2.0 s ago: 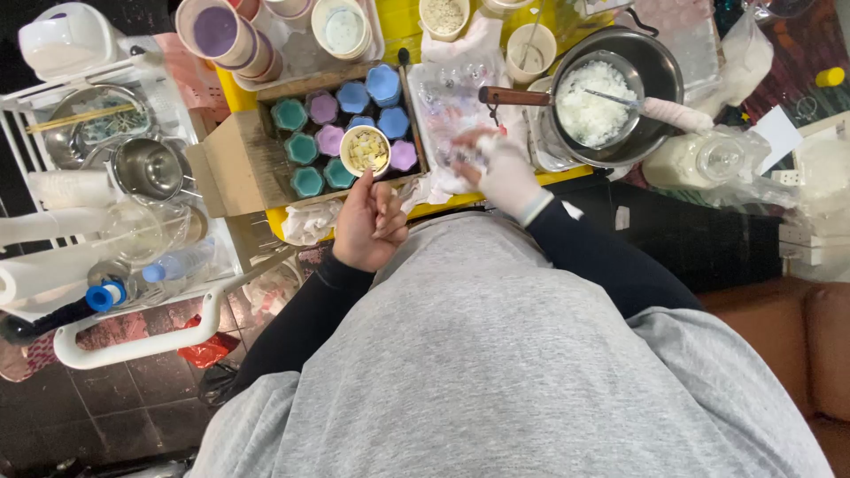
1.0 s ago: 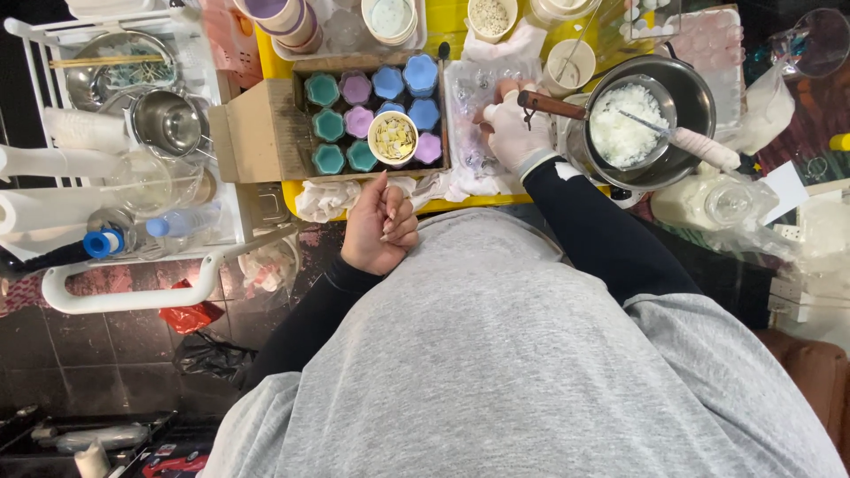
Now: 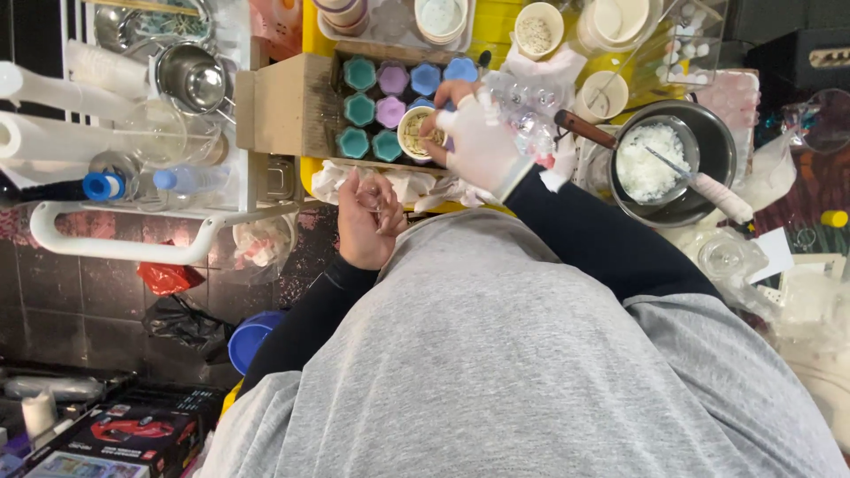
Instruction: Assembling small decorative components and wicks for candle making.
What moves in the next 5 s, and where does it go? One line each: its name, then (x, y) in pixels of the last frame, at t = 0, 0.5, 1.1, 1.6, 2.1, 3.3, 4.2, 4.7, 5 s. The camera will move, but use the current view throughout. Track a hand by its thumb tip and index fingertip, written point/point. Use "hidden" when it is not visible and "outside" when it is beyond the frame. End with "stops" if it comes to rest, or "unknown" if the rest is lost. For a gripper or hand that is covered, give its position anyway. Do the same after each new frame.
clear tealight cup: (377, 203) (359, 210) (366, 205) (369, 205) (385, 208) hidden (475, 203) (465, 176) (468, 181)
left hand: (351, 169)/(381, 200) (342, 186)/(368, 214) (353, 180)/(378, 207) (355, 179)/(380, 207) (383, 185)/(397, 191) (473, 182)/(477, 189) (474, 173)/(486, 196) (454, 126)/(505, 158) (462, 135)/(511, 168)
right hand: (427, 150)/(431, 136) (414, 133)/(413, 116) (413, 132)/(411, 118) (411, 132)/(414, 122) (420, 143)/(425, 136) (485, 198)/(499, 182) (490, 190)/(490, 195) (474, 216)/(487, 207) (487, 203)/(496, 198)

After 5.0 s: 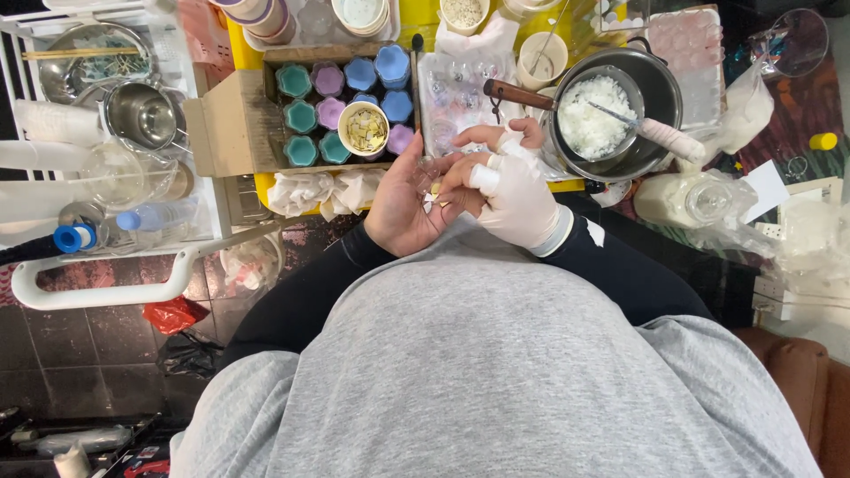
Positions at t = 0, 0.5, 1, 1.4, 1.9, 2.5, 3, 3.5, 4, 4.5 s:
clear tealight cup: (428, 179) (427, 190) (427, 201) (428, 201) (425, 199) (427, 198) (423, 197) stops
left hand: (412, 133)/(468, 159) (376, 144)/(449, 191) (388, 149)/(453, 201) (389, 148)/(461, 192) (386, 145)/(448, 199) (388, 149)/(447, 197) (385, 150)/(445, 190) (387, 150)/(445, 194) (390, 149)/(446, 193) (386, 139)/(436, 181)
right hand: (446, 199)/(453, 194) (447, 201)/(453, 188) (443, 195)/(436, 186) (444, 188)/(437, 184) (441, 197)/(440, 193) (437, 207)/(437, 197) (430, 205)/(440, 196) (431, 206)/(436, 197) (432, 206)/(435, 197) (445, 193)/(450, 186)

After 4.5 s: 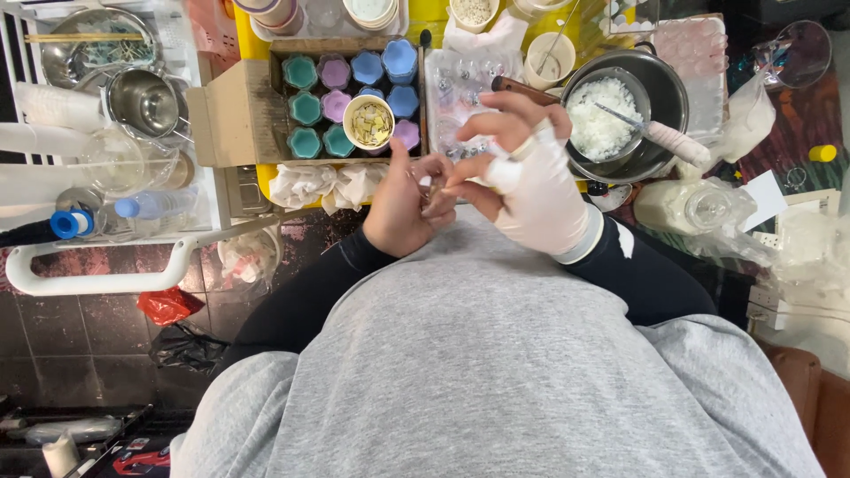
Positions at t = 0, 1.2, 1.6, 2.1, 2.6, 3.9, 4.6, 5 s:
clear tealight cup: (426, 190) (398, 178) (395, 184) (400, 182) (413, 195) (379, 191) stops
small adhesive wick sticker: (426, 185) (397, 178) (395, 184) (400, 182) (412, 189) (379, 191) stops
left hand: (393, 136)/(442, 180) (384, 143)/(410, 174) (384, 150)/(409, 181) (392, 150)/(416, 178) (409, 156)/(434, 184) (370, 161)/(397, 183) (377, 161)/(403, 183) (374, 160)/(413, 168)
right hand: (453, 192)/(458, 185) (485, 170)/(485, 158) (499, 161)/(497, 159) (499, 162)/(500, 159) (473, 180)/(480, 173) (477, 101)/(478, 97) (466, 106)/(472, 97) (428, 159)/(430, 151)

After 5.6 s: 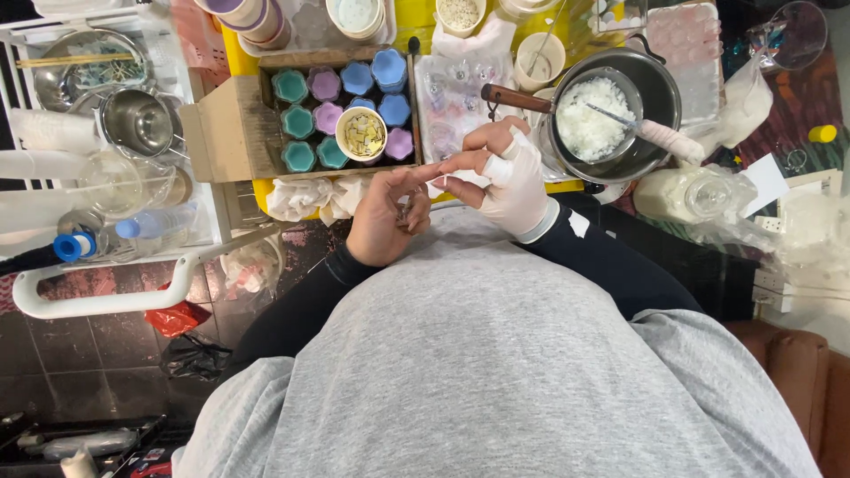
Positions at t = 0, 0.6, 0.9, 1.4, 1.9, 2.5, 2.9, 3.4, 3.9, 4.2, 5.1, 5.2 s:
clear tealight cup: (404, 203) (409, 204) (412, 203) (411, 201) (412, 201) (413, 198) (413, 200) (413, 201) (414, 200) (417, 198) (430, 196) (430, 196)
short candle wick with metal tab: (444, 181) (447, 174) (446, 174) (443, 169) (444, 168) (445, 166) (444, 166) (444, 166) (443, 166) (457, 156) (428, 196) (427, 194)
left hand: (399, 168)/(440, 167) (404, 166)/(447, 168) (405, 163)/(452, 164) (406, 162)/(450, 160) (408, 164)/(452, 166) (410, 162)/(449, 157) (410, 164)/(449, 165) (411, 166)/(448, 171) (411, 164)/(447, 164) (413, 163)/(453, 158) (404, 152)/(452, 182) (404, 154)/(452, 184)
right hand: (439, 181)/(450, 169) (448, 181)/(451, 168) (444, 184)/(456, 163) (444, 177)/(449, 170) (451, 182)/(451, 167) (448, 170)/(461, 162) (452, 174)/(455, 168) (466, 171)/(453, 166) (449, 169)/(459, 162) (459, 162)/(467, 154) (435, 209)/(445, 205) (436, 210)/(446, 206)

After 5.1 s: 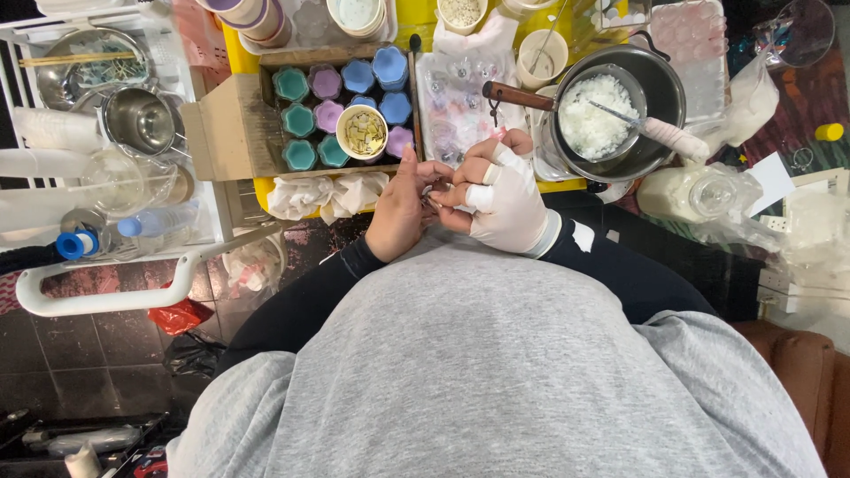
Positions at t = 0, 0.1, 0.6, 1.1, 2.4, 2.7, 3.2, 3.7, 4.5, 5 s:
clear tealight cup: (432, 194) (431, 193) (433, 193) (433, 193) (426, 186) (427, 189) (427, 189) (450, 186) (467, 106) hidden
short candle wick with metal tab: (429, 194) (428, 192) (429, 193) (428, 192) (425, 189) (424, 194) (427, 188) (450, 186) hidden hidden
left hand: (405, 149)/(454, 180) (405, 151)/(454, 182) (404, 151)/(453, 184) (404, 151)/(453, 181) (390, 149)/(456, 161) (396, 151)/(459, 163) (395, 152)/(450, 155) (402, 158)/(443, 175) (368, 174)/(401, 181) (390, 167)/(416, 177)
right hand: (437, 207)/(447, 203) (437, 208)/(447, 204) (436, 204)/(448, 200) (436, 202)/(447, 198) (430, 208)/(443, 191) (429, 203)/(438, 192) (425, 218)/(434, 169) (454, 202)/(451, 166) (455, 116)/(467, 90) (464, 132)/(475, 122)

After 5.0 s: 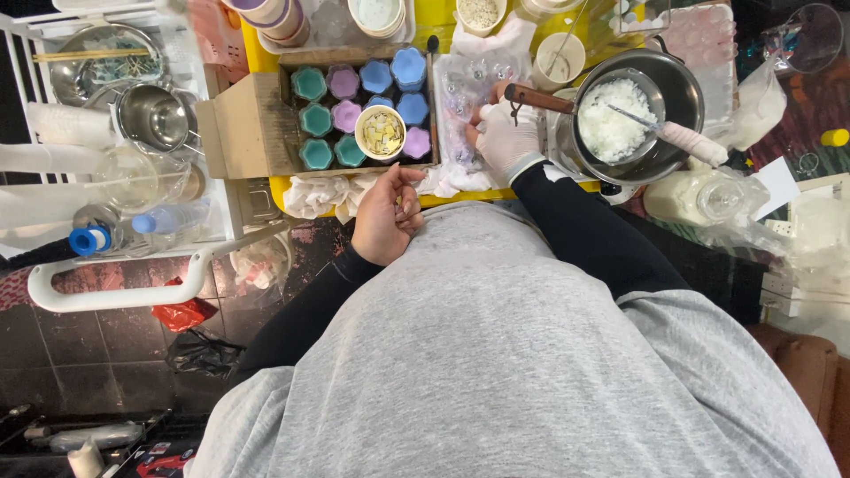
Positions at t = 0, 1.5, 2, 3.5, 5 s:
clear tealight cup: hidden (341, 224) (348, 221) (409, 196) (404, 183)
small adhesive wick sticker: hidden hidden hidden (426, 174) (411, 195)
left hand: (392, 167)/(418, 178) (323, 206)/(350, 205) (329, 202)/(357, 202) (421, 178)/(431, 187) (380, 148)/(415, 171)
right hand: (466, 135)/(477, 125) (374, 147)/(374, 132) (375, 143)/(375, 130) (435, 189)/(434, 179) (421, 234)/(419, 228)

